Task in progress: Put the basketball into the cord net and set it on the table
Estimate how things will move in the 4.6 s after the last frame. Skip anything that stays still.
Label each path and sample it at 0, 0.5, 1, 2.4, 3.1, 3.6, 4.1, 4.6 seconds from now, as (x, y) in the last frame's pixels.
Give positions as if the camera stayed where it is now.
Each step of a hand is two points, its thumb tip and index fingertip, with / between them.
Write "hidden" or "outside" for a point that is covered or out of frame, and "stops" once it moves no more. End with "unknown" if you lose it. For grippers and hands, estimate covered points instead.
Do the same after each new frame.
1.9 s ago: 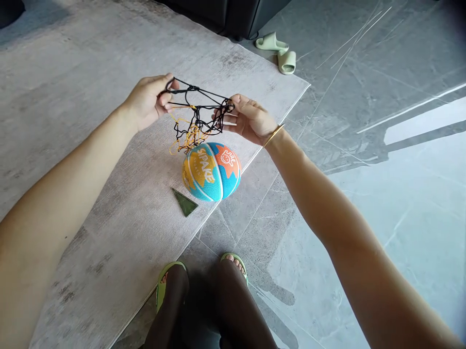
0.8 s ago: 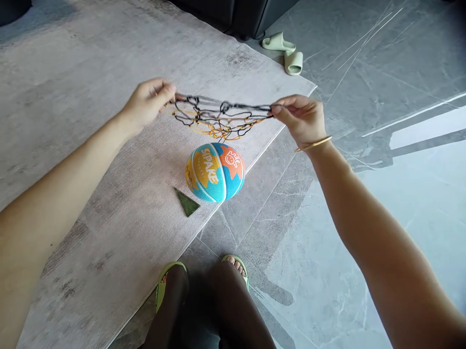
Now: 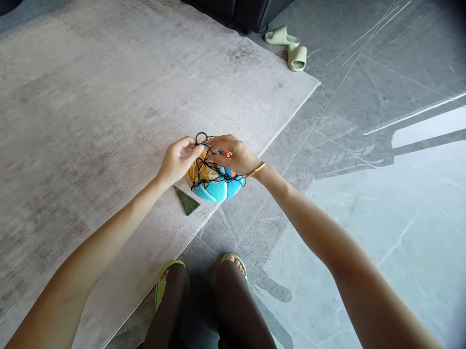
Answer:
black and yellow cord net: (214, 167) (216, 177) (216, 169) (240, 108) (242, 84) (242, 77) (241, 68) (220, 184)
left hand: (205, 147)/(200, 152) (194, 205)/(197, 206) (218, 179)/(212, 181) (227, 43)/(200, 60) (226, 19)/(210, 36) unknown
right hand: (208, 158)/(207, 157) (231, 214)/(230, 215) (233, 181)/(237, 183) (285, 36)/(291, 40) (265, 51)/(271, 31) unknown

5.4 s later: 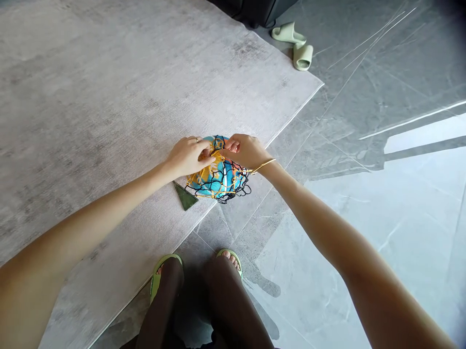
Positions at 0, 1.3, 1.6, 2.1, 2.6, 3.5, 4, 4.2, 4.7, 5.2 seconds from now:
black and yellow cord net: (220, 176) (220, 174) (220, 175) (227, 178) (226, 180) (211, 189) (196, 208) (189, 217) (203, 234) (216, 185)
left hand: (213, 157)/(209, 156) (206, 146)/(203, 146) (202, 151)/(198, 152) (214, 170)/(207, 158) (204, 172)/(201, 172) (184, 182)/(182, 182) (162, 187)/(162, 189) (154, 193)/(154, 194) (184, 254)/(180, 261) (183, 169)/(182, 174)
right hand: (220, 152)/(224, 151) (244, 149)/(247, 147) (247, 166)/(241, 149) (244, 191)/(241, 153) (263, 175)/(256, 165) (227, 184)/(224, 185) (246, 227)/(246, 223) (219, 264)/(212, 264) (229, 225)/(221, 224) (258, 165)/(257, 170)

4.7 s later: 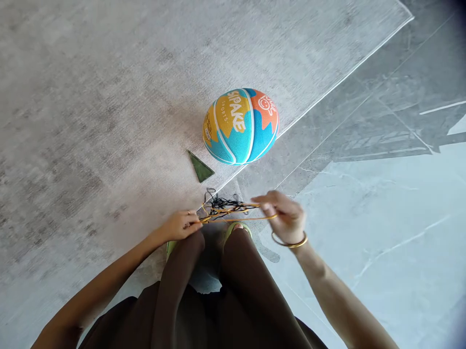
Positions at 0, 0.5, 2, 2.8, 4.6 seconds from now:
blue, orange and yellow basketball: (241, 126) (241, 126) (239, 144) (240, 139) (248, 126)
black and yellow cord net: (224, 208) (244, 157) (235, 161) (233, 154) (246, 126)
left hand: (202, 225)/(198, 231) (207, 135)/(205, 142) (197, 145)/(206, 143) (219, 110)/(210, 120) (204, 142)/(203, 151)
right hand: (258, 203)/(249, 201) (305, 134)/(299, 141) (299, 132)/(296, 136) (266, 127)/(270, 123) (273, 140)/(278, 143)

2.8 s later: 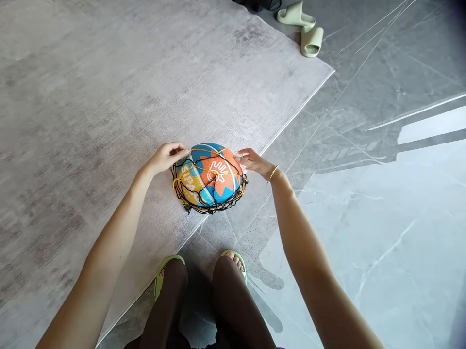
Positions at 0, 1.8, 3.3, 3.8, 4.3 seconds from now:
blue, orange and yellow basketball: (208, 175) (218, 161) (192, 156) (164, 156) (150, 158)
black and yellow cord net: (209, 184) (220, 157) (188, 140) (153, 153) (143, 154)
left hand: (190, 151)/(185, 157) (183, 174)/(183, 182) (180, 154)/(179, 155) (153, 166)/(143, 158) (168, 170)/(167, 172)
right hand: (234, 160)/(239, 154) (245, 167)/(249, 169) (225, 166)/(225, 167) (185, 164)/(183, 175) (153, 153)/(164, 157)

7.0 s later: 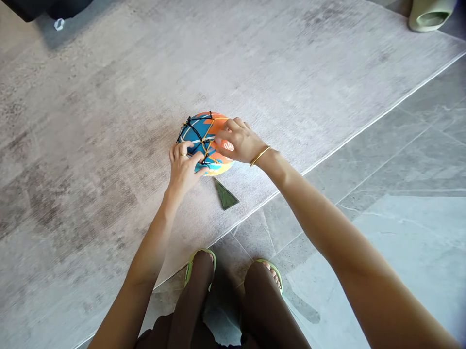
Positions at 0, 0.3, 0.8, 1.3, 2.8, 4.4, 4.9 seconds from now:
blue, orange and yellow basketball: (208, 143) (210, 142) (216, 144) (220, 145) (227, 128) (173, 186) (169, 231)
black and yellow cord net: (202, 140) (207, 138) (216, 141) (223, 140) (229, 121) (162, 195) (163, 225)
left hand: (206, 165)/(203, 162) (206, 166)/(213, 164) (217, 168)/(204, 146) (207, 169)/(200, 149) (236, 201)/(238, 204) unknown
right hand: (214, 150)/(215, 143) (215, 158)/(215, 139) (226, 164)/(232, 163) (231, 176)/(244, 159) (240, 150)/(237, 152) (202, 167)/(203, 172) (181, 199)/(185, 199)

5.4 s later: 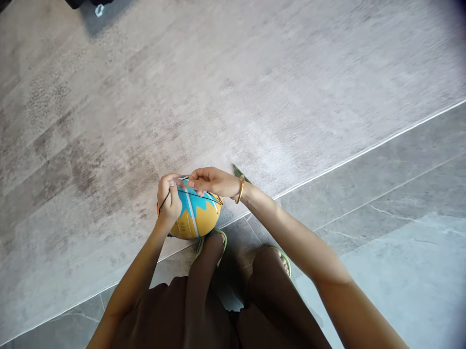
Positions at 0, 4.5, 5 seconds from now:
blue, orange and yellow basketball: (192, 209) (202, 225) (205, 217)
black and yellow cord net: (192, 201) (203, 220) (204, 222)
left hand: (172, 179)/(178, 179) (166, 285)/(214, 247) (123, 210)/(177, 209)
right hand: (187, 185)/(188, 189) (201, 201)/(203, 205) (196, 197)/(194, 193)

